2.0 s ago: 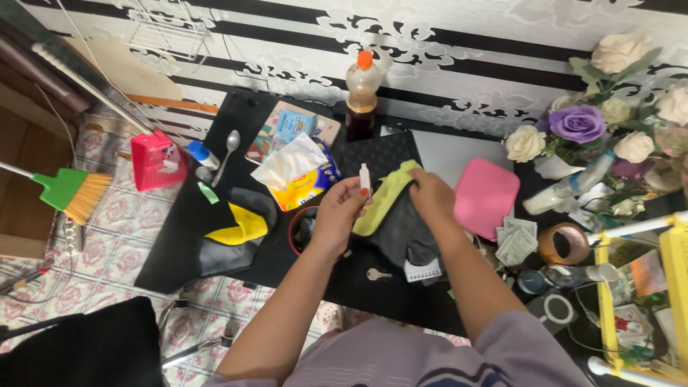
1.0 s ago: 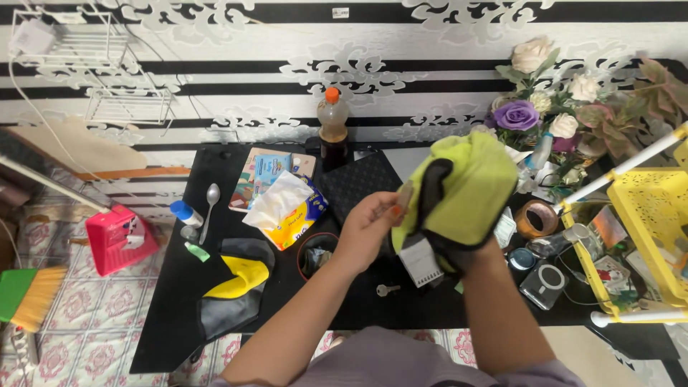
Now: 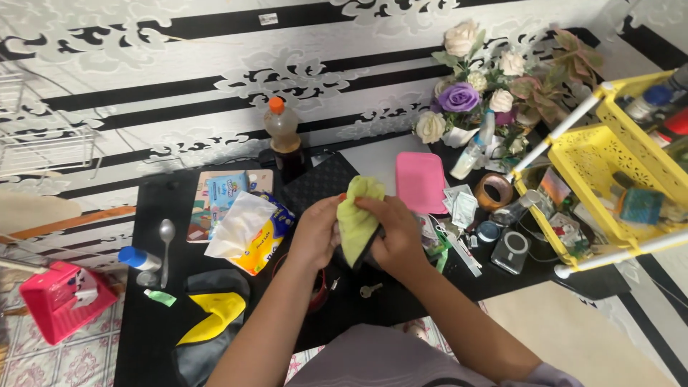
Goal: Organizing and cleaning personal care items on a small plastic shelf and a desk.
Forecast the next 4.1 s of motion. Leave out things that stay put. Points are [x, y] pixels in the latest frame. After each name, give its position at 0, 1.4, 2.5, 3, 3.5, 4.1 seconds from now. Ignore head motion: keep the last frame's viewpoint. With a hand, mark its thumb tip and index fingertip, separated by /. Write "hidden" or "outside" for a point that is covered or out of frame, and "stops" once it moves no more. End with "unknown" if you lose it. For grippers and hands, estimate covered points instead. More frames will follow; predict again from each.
lime green and gray cloth: [360, 220] [479, 251] [562, 280] [556, 279] [551, 256] [492, 244]
left hand: [340, 198]/[355, 201] [473, 206]/[479, 202] outside outside [673, 211]/[673, 185] [477, 227]/[486, 203]
right hand: [374, 230]/[362, 201] [504, 221]/[499, 202] [552, 277]/[566, 245] [546, 270]/[557, 241] [573, 255]/[596, 217] [605, 221]/[608, 209]

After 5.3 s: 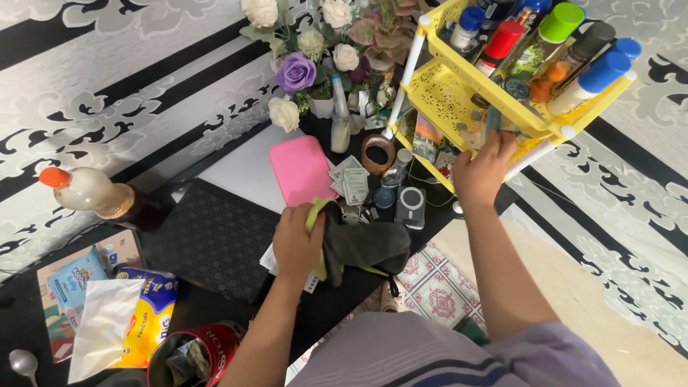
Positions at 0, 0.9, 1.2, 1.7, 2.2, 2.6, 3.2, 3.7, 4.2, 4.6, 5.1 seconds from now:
lime green and gray cloth: [349, 242] [352, 267] [342, 263] [362, 250] [382, 229] [385, 216] [373, 214] [353, 210] stops
small blue packet: [493, 121] [384, 205] [350, 230] [362, 217] [371, 206] [371, 206] hidden hidden hidden hidden hidden
folded banknote: hidden hidden hidden hidden hidden hidden hidden [575, 139] [501, 162] [470, 153] [428, 145]
left hand: [322, 217]/[312, 206] [369, 252]/[352, 229] [339, 223]/[323, 217] [381, 214]/[367, 203] [374, 181]/[359, 173] [374, 173]/[361, 161] [375, 199]/[367, 177] [440, 173]/[438, 150] [487, 164]/[486, 145] [467, 156]/[464, 158] [421, 144]/[421, 147]
right hand: [472, 151]/[494, 131] [360, 264]/[353, 259] [363, 220]/[359, 213] [344, 214]/[343, 199] [508, 207]/[497, 200] [554, 133]/[552, 130] [528, 140]/[535, 135] [565, 152]/[566, 171] [492, 179]/[489, 172] [487, 161]/[489, 153] [466, 153]/[460, 147]

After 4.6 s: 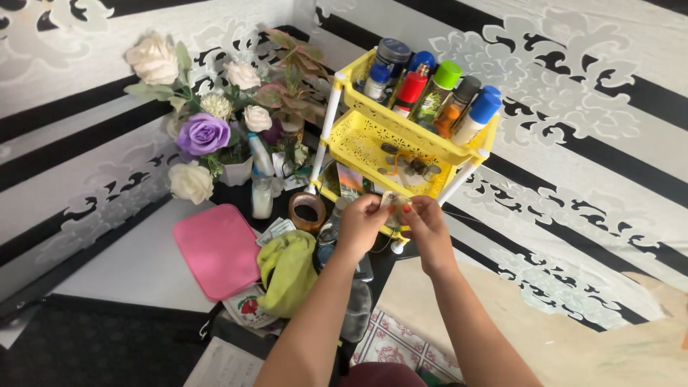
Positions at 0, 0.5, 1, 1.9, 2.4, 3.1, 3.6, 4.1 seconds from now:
folded banknote: [393, 204] [356, 204] [293, 215] outside outside outside outside [308, 337]
red tin can: outside outside outside outside outside outside outside [307, 335]
left hand: [391, 207]/[389, 210] [350, 203]/[350, 206] [296, 228]/[286, 228] outside outside outside outside [273, 332]/[268, 334]
right hand: [410, 209]/[409, 202] [390, 205]/[383, 201] [312, 216]/[305, 204] outside outside outside [293, 325]/[282, 322] [409, 235]/[401, 230]

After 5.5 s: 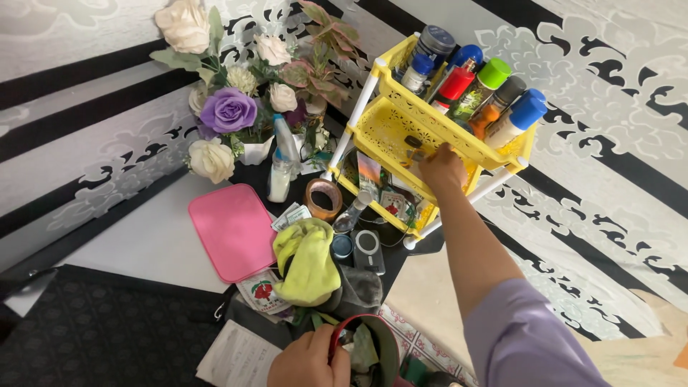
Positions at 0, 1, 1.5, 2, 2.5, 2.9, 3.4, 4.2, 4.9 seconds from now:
folded banknote: [363, 348] hidden hidden hidden outside stops
red tin can: [363, 352] hidden hidden hidden outside stops
small glass bottle with orange cord: [433, 161] [430, 211] [432, 206] [307, 248] outside outside outside outside outside
right hand: [425, 159]/[443, 151] [452, 223]/[442, 196] [457, 216]/[439, 180] [329, 259]/[293, 221] outside outside outside outside [274, 269]/[275, 266]

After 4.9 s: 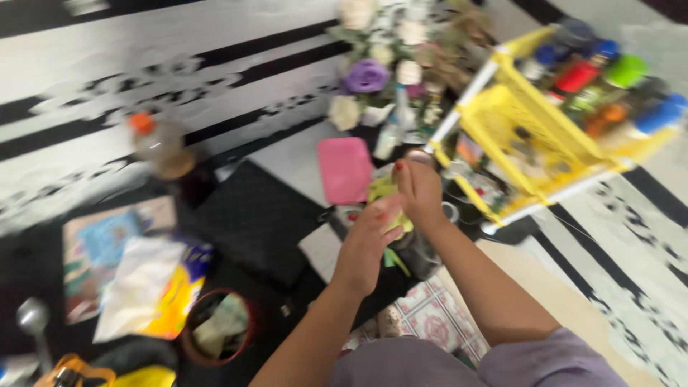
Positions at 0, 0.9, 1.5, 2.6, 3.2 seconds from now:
small shiny rectangular case: hidden hidden hidden [521, 221] [471, 227]
left hand: [381, 218]/[393, 194] [498, 191]/[500, 189] [527, 213]/[527, 204] [524, 224]/[516, 209] [469, 226]/[469, 216]
right hand: [394, 175]/[394, 176] [602, 214]/[592, 213] [565, 184]/[576, 173] [544, 255]/[555, 237] [520, 170]/[520, 162]

